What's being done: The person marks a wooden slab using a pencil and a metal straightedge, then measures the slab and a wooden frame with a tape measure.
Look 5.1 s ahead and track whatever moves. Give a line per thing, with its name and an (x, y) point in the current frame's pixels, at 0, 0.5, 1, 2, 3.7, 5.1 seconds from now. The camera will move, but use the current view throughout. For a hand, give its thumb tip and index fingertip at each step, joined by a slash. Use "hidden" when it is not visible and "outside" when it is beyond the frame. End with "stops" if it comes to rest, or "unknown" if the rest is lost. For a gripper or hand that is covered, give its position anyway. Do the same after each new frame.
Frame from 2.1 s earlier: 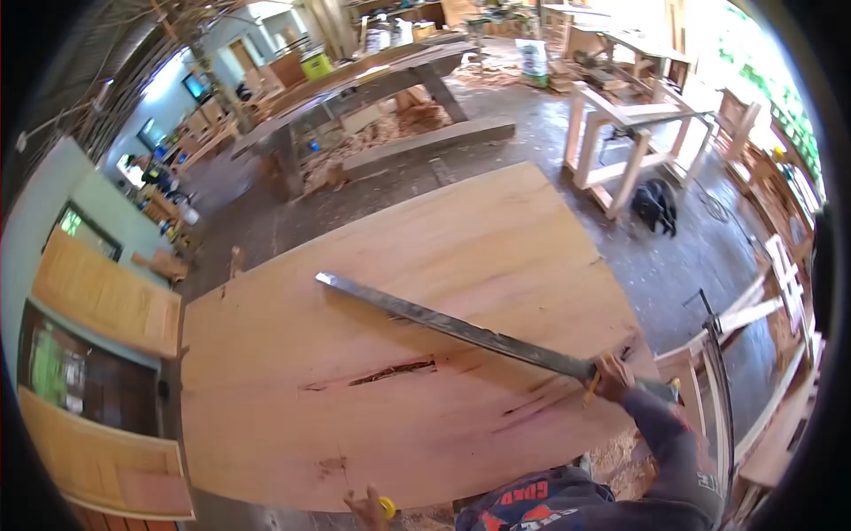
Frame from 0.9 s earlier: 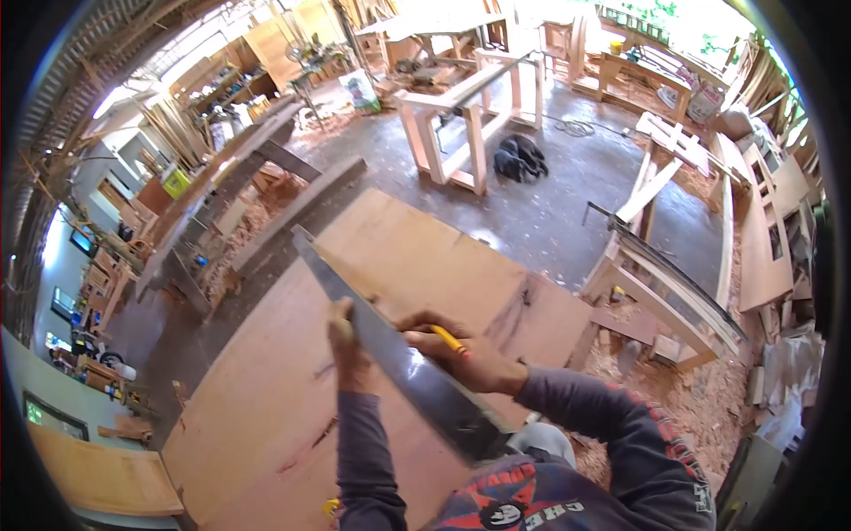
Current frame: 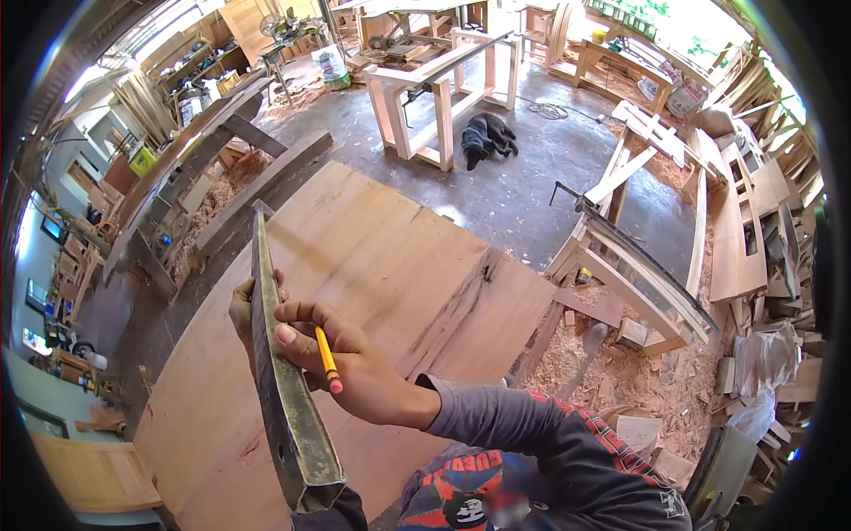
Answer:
long dark metal straightedge: (277, 352) (326, 348) (390, 332) (378, 307) hidden (381, 316)
yellow pencil: (327, 358) (401, 344) (517, 415) (520, 414) hidden (525, 404)
left hand: (251, 276)/(268, 277) (293, 291)/(310, 293) (374, 327)/(366, 337) (368, 286)/(336, 281) unknown
right hand: (285, 332)/(273, 319) (355, 336)/(344, 336) (504, 412)/(507, 408) (507, 407)/(512, 402) unknown

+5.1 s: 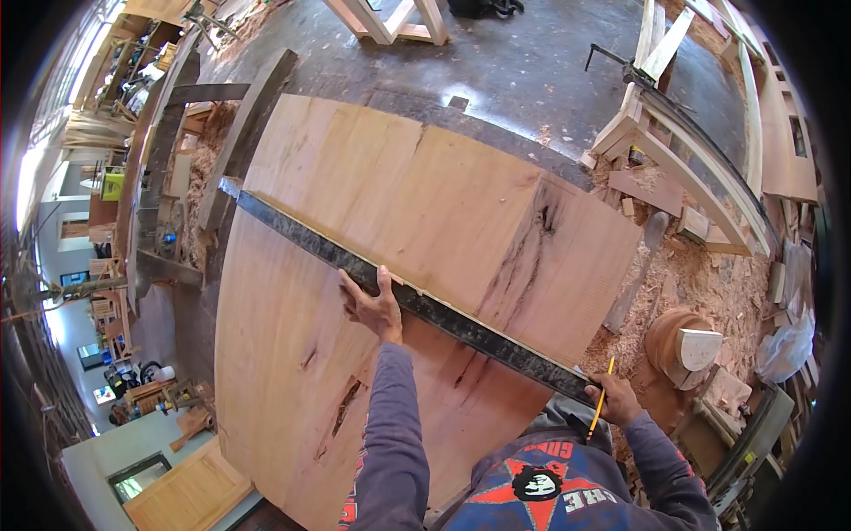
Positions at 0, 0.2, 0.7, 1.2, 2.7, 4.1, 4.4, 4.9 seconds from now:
yellow pencil: (601, 400) (600, 400) (600, 400) (601, 399) (601, 397) (473, 312) (538, 355) (493, 337)
right hand: (589, 391)/(594, 379) (588, 391)/(594, 380) (589, 392)/(594, 380) (589, 391)/(594, 380) (588, 392)/(593, 381) (460, 312)/(458, 306) (519, 349)/(520, 347) (479, 336)/(484, 334)

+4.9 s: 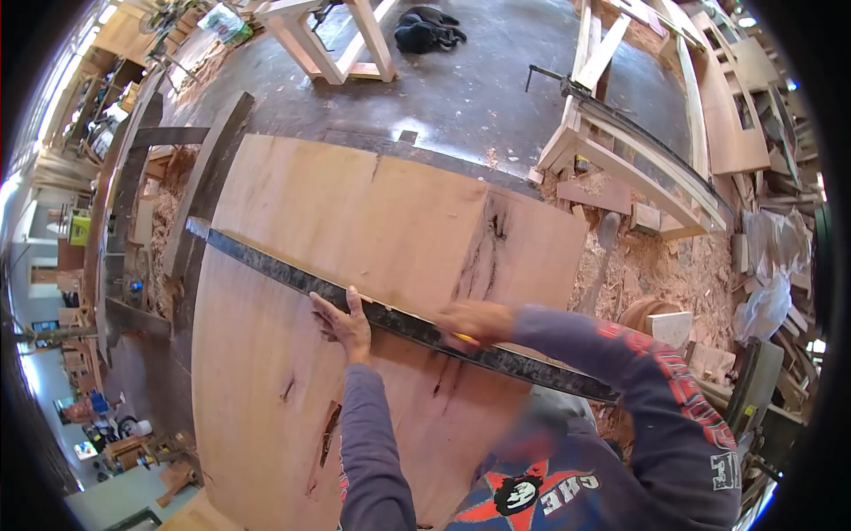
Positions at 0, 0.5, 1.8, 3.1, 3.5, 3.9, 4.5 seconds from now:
long dark metal straightedge: (388, 319) (346, 303) (316, 289) (326, 511) outside outside outside
yellow pencil: (463, 337) (327, 255) (243, 241) (518, 420) (458, 518) (411, 529) outside
left hand: (352, 289)/(311, 295) (353, 292)/(318, 288) (355, 292)/(321, 287) (313, 516)/(296, 522) outside outside outside
right hand: (449, 337)/(453, 336) (320, 263)/(315, 253) (246, 241)/(251, 242) (516, 442)/(515, 427) (468, 524)/(461, 525) outside outside

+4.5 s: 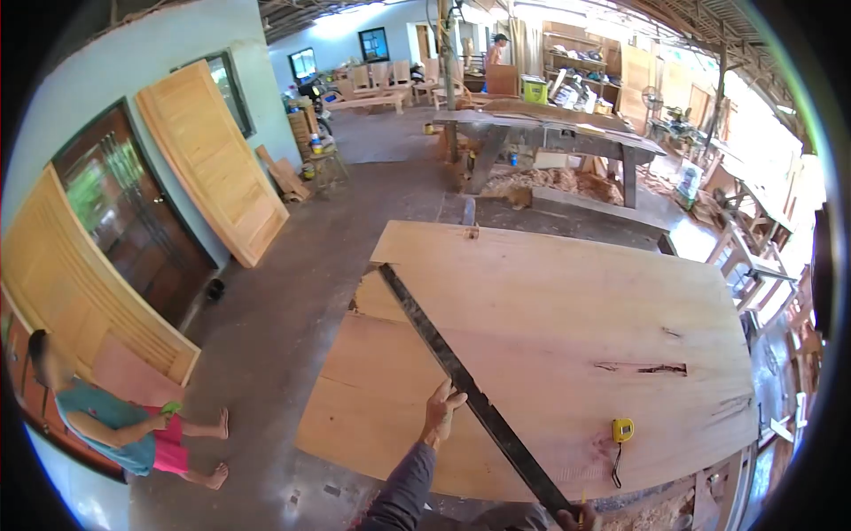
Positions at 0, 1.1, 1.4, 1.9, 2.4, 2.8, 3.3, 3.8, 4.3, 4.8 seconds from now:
long dark metal straightedge: (472, 396) (419, 350) (419, 348) (418, 349) (419, 346) (420, 363) stops
yellow pencil: (584, 510) (409, 475) (410, 473) (410, 473) (410, 472) (407, 474) (404, 475) (404, 475) (408, 474) (422, 405)
left hand: (465, 397)/(452, 378) (433, 337)/(421, 309) (433, 337)/(422, 309) unknown
right hand: (559, 515)/(569, 509) (372, 471)/(401, 468) (373, 470)/(400, 467) (372, 470)/(399, 468) (373, 469)/(401, 465) (375, 473)/(402, 468) (373, 473)/(399, 468) (374, 473)/(400, 468) (381, 468)/(405, 466) (417, 408)/(421, 403)

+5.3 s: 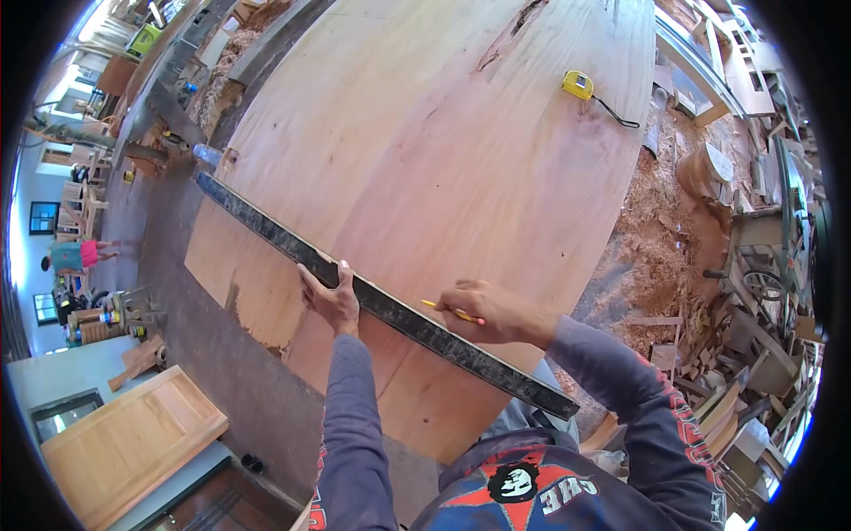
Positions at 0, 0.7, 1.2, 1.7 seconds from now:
long dark metal straightedge: (371, 299) (361, 291) (334, 275) (311, 262)
yellow pencil: (453, 312) (455, 320) (278, 201) (429, 282)
right hand: (450, 317)/(448, 315) (451, 332)/(452, 321) (285, 208)/(282, 200) (410, 355)/(416, 302)

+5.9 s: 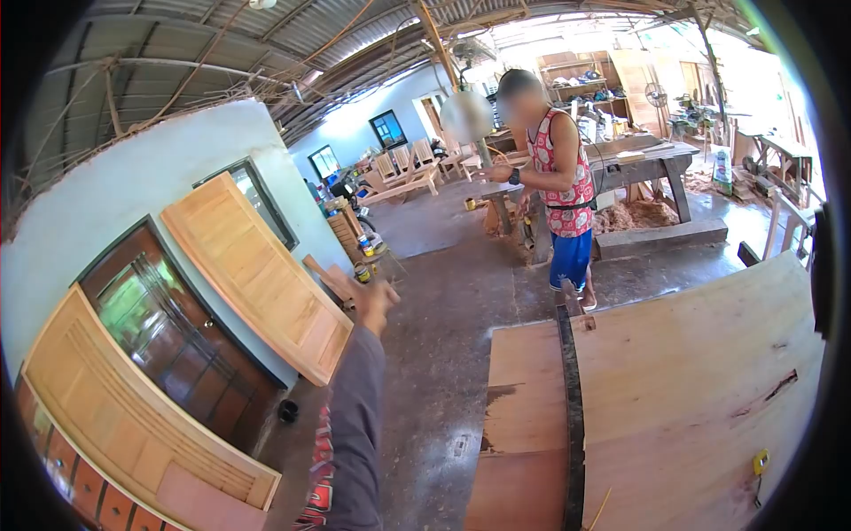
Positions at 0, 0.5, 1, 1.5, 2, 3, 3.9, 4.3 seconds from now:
long dark metal straightedge: (574, 431) (574, 436) (573, 440) (582, 455) (581, 450) (575, 441) (575, 423) (575, 417)
yellow pencil: (600, 508) (596, 513) (593, 516) (596, 511) (594, 512) (594, 515) (588, 356) (581, 350)

